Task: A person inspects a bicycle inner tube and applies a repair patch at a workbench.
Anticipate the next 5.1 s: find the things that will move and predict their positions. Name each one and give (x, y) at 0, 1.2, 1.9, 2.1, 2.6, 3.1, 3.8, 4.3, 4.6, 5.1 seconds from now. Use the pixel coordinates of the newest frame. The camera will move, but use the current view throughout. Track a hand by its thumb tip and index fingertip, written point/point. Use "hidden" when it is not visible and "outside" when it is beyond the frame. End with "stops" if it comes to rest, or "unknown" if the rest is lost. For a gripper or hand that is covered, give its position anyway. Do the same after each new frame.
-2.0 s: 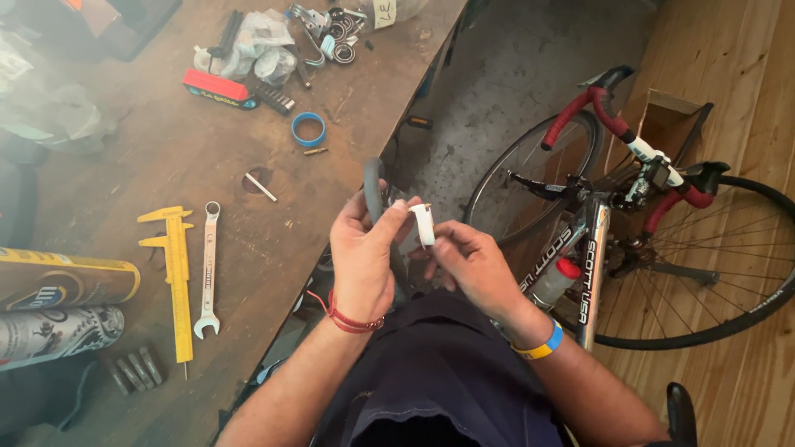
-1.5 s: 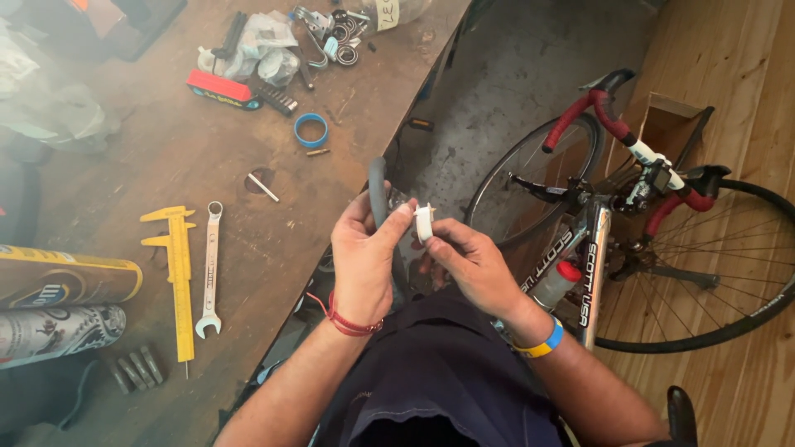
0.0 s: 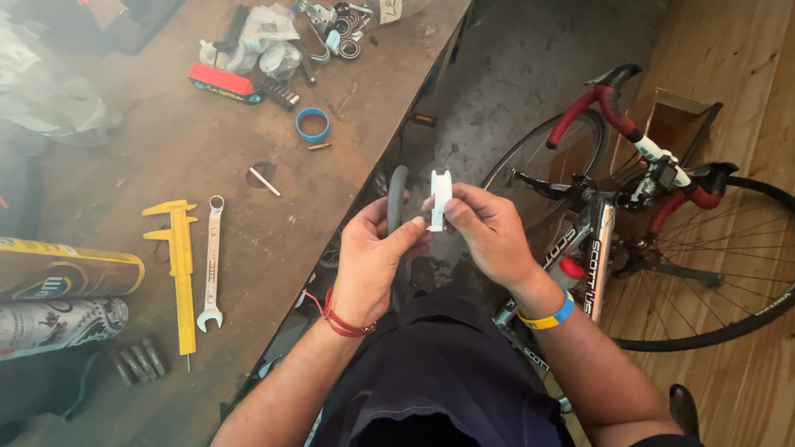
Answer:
gray bicycle inner tube with valve stem: (395, 205) (391, 203) (376, 199) (372, 197) (378, 200) (377, 205) (374, 217) (383, 224) (385, 208) (384, 208)
white thread seal tape spool: (441, 194) (432, 214) (427, 228) (421, 234) (429, 239) (423, 227) (418, 224) (419, 217) (420, 214) (415, 220)
left hand: (423, 222)/(409, 196) (423, 218)/(406, 196) (404, 212)/(385, 192) (402, 209)/(382, 188) (410, 214)/(390, 192) (409, 219)/(373, 191) (401, 216)/(381, 193) (409, 218)/(405, 203) (422, 236)/(420, 216) (413, 235)/(417, 230)
right hand: (443, 198)/(429, 208) (437, 242)/(424, 222) (418, 243)/(423, 249) (415, 255)/(423, 263) (427, 248)/(426, 262) (420, 239)/(417, 252) (422, 231)/(415, 245) (419, 225)/(419, 245) (423, 229)/(426, 244) (419, 234)/(425, 247)

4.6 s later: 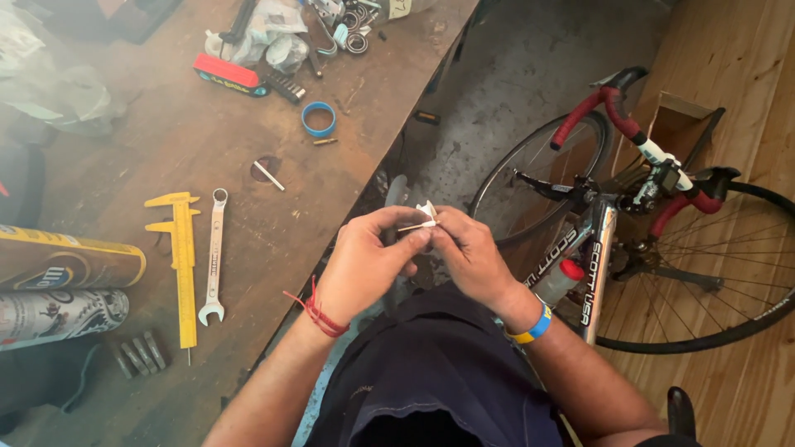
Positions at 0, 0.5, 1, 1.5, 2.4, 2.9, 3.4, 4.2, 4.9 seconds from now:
gray bicycle inner tube with valve stem: (393, 205) (391, 205) (381, 215) (362, 226) (338, 262) (355, 254) (366, 250) (375, 253) (368, 264)
white thread seal tape spool: (427, 212) (422, 218) (411, 225) (422, 223) (367, 120) stops
left hand: (430, 234)/(427, 214) (420, 233)/(423, 228) (405, 244)/(408, 239) (391, 255)/(394, 245) (366, 244)/(366, 240) (394, 235)/(368, 216) (406, 237)/(373, 210) (410, 238)/(380, 209) (399, 252)/(373, 221)
right hand: (430, 228)/(432, 243) (426, 233)/(431, 245) (412, 239)/(417, 243) (424, 230)/(425, 236) (384, 203)/(367, 179) (385, 228)/(379, 223) (384, 213)/(405, 236) (392, 224)/(407, 238) (350, 155)/(346, 146)

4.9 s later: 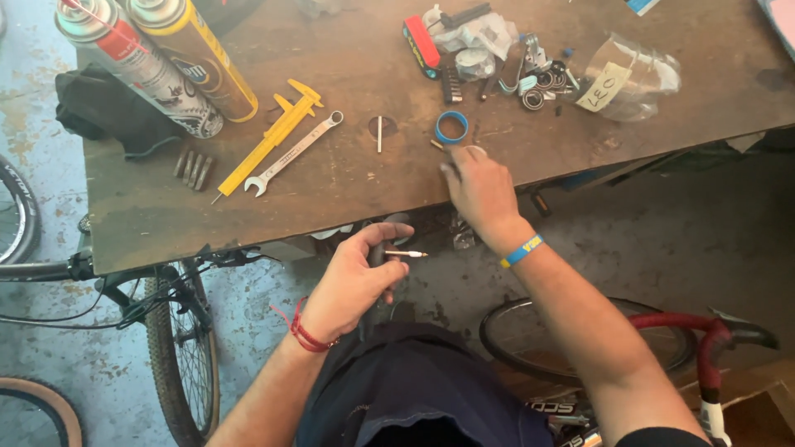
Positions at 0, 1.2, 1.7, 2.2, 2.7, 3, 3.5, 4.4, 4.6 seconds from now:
gray bicycle inner tube with valve stem: (378, 255) (378, 242) (376, 244) (380, 244) (382, 241) (384, 241) (381, 244) (382, 241) (385, 239)
small brass valve extender: (437, 145) (418, 242) (429, 229) (429, 231) (432, 228) (428, 233) (440, 227) (446, 251) (442, 250)
left hand: (406, 268)/(412, 229) (402, 238)/(411, 224) (401, 241)/(409, 224) (407, 238)/(415, 221) (405, 239)/(414, 224) (408, 240)/(416, 223) (404, 243)/(413, 226) (406, 235)/(418, 222) (407, 233)/(419, 220)
right hand: (446, 170)/(450, 162) (430, 238)/(426, 263) (426, 248)/(426, 252) (429, 246)/(430, 256) (433, 242)/(430, 253) (431, 237)/(427, 255) (446, 240)/(437, 246) (457, 259)/(452, 247) (455, 258)/(453, 246)

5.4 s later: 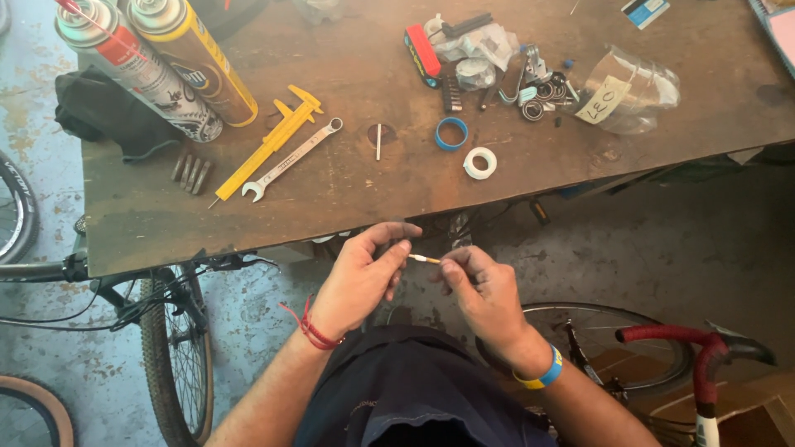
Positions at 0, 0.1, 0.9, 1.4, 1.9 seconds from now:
right hand: (446, 260)/(440, 268) (451, 253)/(442, 277) (445, 249)/(439, 285) (438, 264)/(438, 267) (441, 260)/(429, 281)

